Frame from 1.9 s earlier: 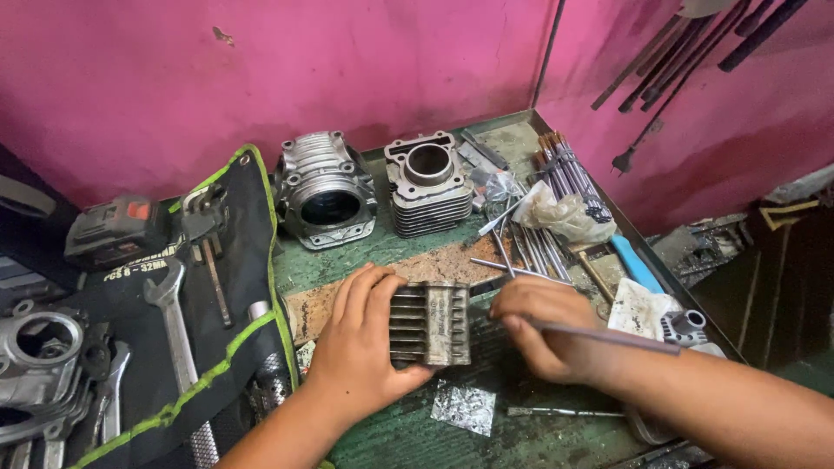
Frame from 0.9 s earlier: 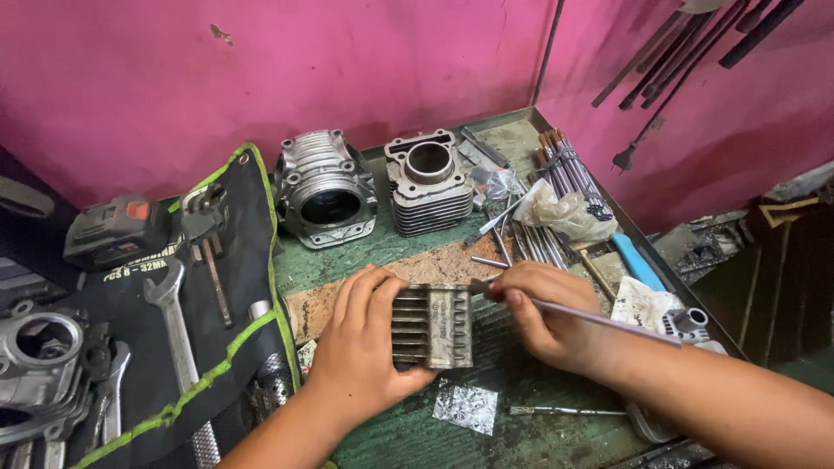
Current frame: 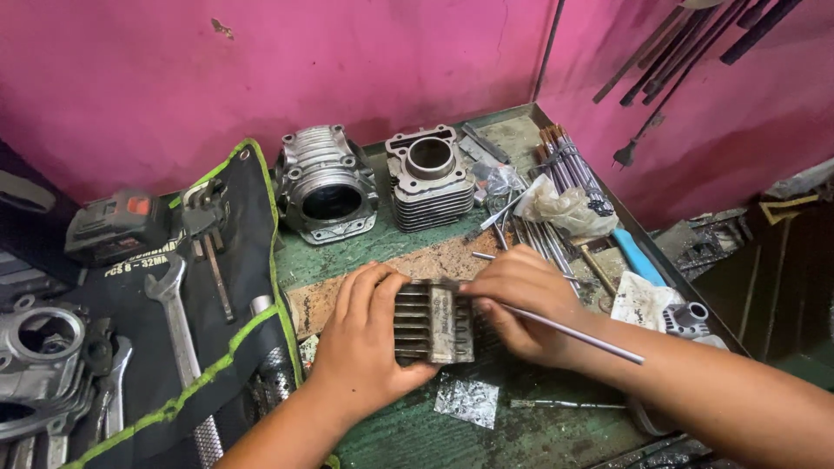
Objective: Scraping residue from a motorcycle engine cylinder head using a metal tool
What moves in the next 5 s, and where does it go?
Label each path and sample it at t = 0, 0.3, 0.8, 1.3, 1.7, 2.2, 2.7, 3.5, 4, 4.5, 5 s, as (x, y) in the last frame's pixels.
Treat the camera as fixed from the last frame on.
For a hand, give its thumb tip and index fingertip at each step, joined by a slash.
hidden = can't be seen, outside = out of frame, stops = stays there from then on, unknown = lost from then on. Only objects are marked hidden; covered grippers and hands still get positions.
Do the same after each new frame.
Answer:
grimy finned engine cylinder: (431, 322) (431, 322) (431, 323) (432, 322) (430, 324) (428, 327) (428, 325) (414, 305) (411, 314) (400, 314) (401, 316)
thin purple-handled scraping tool: (542, 322) (540, 324) (564, 324) (559, 329) (568, 315) (518, 309) (525, 286) (525, 283) (550, 274) (519, 264) (501, 248)
left hand: (434, 357)/(403, 279) (436, 355)/(404, 280) (435, 357)/(404, 280) (435, 359)/(404, 281) (438, 357)/(402, 281) (440, 357)/(403, 282) (429, 362)/(403, 282) (388, 333)/(389, 246) (380, 333)/(414, 268) (357, 332)/(401, 283) (374, 347)/(360, 273)
right hand: (483, 306)/(462, 291) (480, 309)/(461, 294) (492, 304)/(476, 295) (504, 308)/(483, 302) (496, 289)/(485, 282) (467, 293)/(460, 294) (472, 275)/(471, 289) (474, 265)/(473, 290) (499, 250)/(493, 289) (483, 250)/(453, 267) (453, 234)/(442, 241)

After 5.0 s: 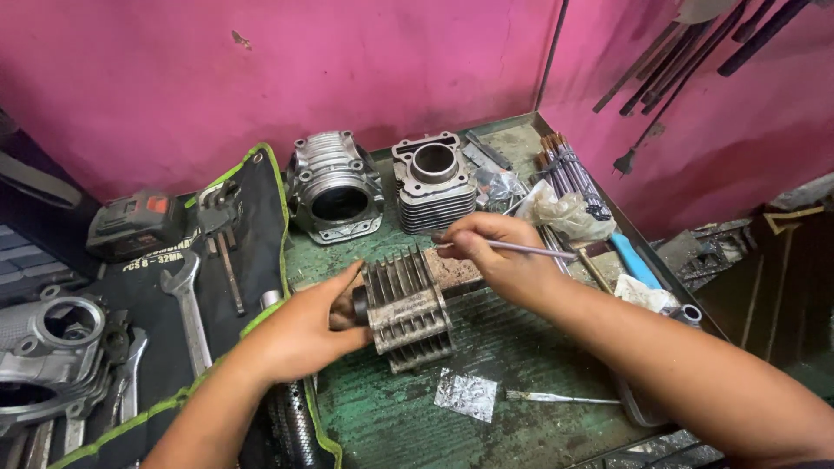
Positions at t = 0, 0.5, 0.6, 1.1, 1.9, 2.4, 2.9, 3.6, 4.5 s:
grimy finned engine cylinder: (405, 310) (407, 310) (411, 310) (389, 275) (394, 271) (395, 270) (422, 263) (425, 262) (436, 266)
thin purple-handled scraping tool: (502, 246) (476, 256) (479, 255) (517, 254) (497, 309) (508, 298) (539, 279) (518, 281) (527, 281)
left hand: (379, 337)/(367, 269) (390, 288)/(366, 259) (390, 290)/(364, 259) (383, 283)/(343, 228) (392, 284)/(352, 228) (389, 280)/(351, 227) (419, 277)/(384, 221) (414, 267)/(384, 230) (432, 279)/(397, 231)
right hand: (456, 233)/(445, 239) (430, 271)/(430, 249) (432, 271)/(432, 249) (470, 248)/(450, 246) (441, 310)/(434, 311) (455, 297)/(444, 301) (480, 274)/(473, 290) (453, 277)/(461, 289) (453, 289)/(475, 297)

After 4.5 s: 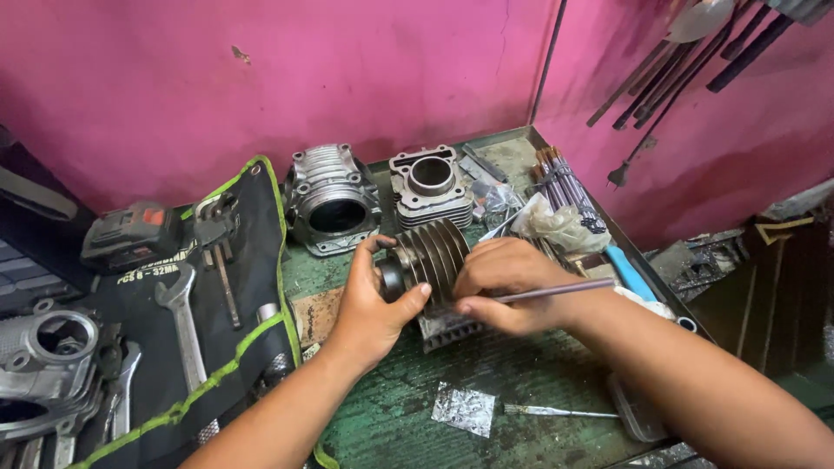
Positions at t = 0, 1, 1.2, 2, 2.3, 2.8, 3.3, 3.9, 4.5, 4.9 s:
thin purple-handled scraping tool: (524, 297) (527, 303) (518, 310) (522, 311) (519, 317) (513, 326) stops
right hand: (450, 305)/(472, 313) (456, 310)/(491, 317) (442, 335)/(484, 327) (450, 322)/(488, 324) (443, 329)/(480, 328) (435, 339)/(462, 338) (434, 333)/(459, 335) (434, 335)/(468, 334) (436, 337)/(469, 336) (435, 325)/(471, 330)

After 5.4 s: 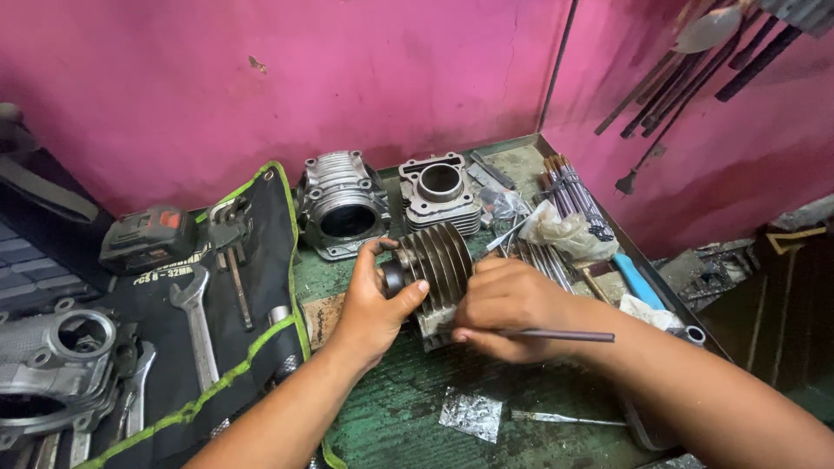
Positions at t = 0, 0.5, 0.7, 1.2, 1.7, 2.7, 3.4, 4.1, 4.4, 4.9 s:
thin purple-handled scraping tool: (524, 334) (526, 337) (526, 338) (530, 334) (528, 326) (514, 298) (523, 309) (519, 309) (523, 317) (528, 314)
right hand: (450, 332)/(481, 338) (452, 342)/(485, 342) (451, 341)/(484, 341) (457, 338)/(485, 339) (450, 330)/(483, 335) (456, 316)/(455, 311) (472, 320)/(469, 327) (470, 321)/(464, 328) (469, 331)/(470, 342) (472, 329)/(469, 337)

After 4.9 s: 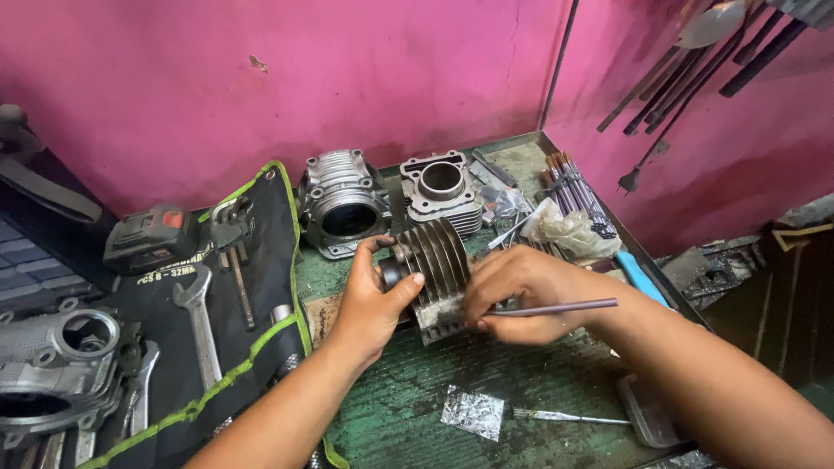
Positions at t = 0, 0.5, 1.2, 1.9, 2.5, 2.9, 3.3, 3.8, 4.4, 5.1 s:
grimy finned engine cylinder: (430, 278) (430, 278) (450, 290) (464, 291) (464, 291) (463, 292) (463, 293) (465, 292) (427, 276) (458, 321)
thin purple-handled scraping tool: (528, 311) (526, 309) (529, 303) (549, 275) (534, 335) (526, 341) (519, 324) (527, 289) (529, 239) (522, 231)
left hand: (419, 279)/(391, 242) (422, 281)/(392, 241) (422, 286)/(415, 234) (432, 294)/(427, 239) (435, 289)/(433, 231) (435, 289)/(435, 233) (435, 291)/(435, 232) (431, 287)/(428, 235) (388, 272)/(367, 255) (492, 397)/(434, 358)
right hand: (472, 327)/(469, 334) (471, 322)/(463, 334) (479, 318)/(469, 335) (496, 290)/(485, 295) (460, 326)/(480, 327) (446, 325)/(482, 329) (451, 297)/(487, 314) (465, 273)/(471, 275) (505, 209)/(463, 217) (505, 193)/(459, 227)

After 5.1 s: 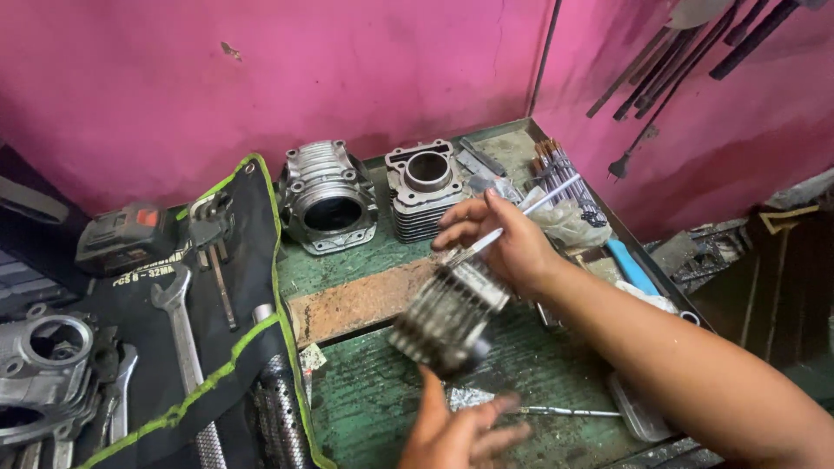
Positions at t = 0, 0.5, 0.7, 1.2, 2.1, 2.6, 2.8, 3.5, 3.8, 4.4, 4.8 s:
grimy finned engine cylinder: (447, 317) (469, 328) (459, 326) (429, 325) stops
thin purple-handled scraping tool: (511, 223) (516, 229) (522, 235) (538, 238) (562, 317) (533, 344) (518, 354) (532, 356) (524, 368) (530, 362) (536, 351)
left hand: (483, 394)/(423, 354) (523, 389)/(467, 290) (476, 341)/(445, 262) (424, 316)/(411, 263) stops
right hand: (493, 184)/(447, 220) (504, 190)/(454, 227) (517, 192)/(458, 219) (530, 202)/(470, 236) (507, 298)/(499, 293) (480, 316)/(483, 306) (471, 317)/(494, 319) (478, 327)/(490, 319) (478, 336)/(492, 331) (475, 326)/(486, 325) (480, 323)/(482, 311)

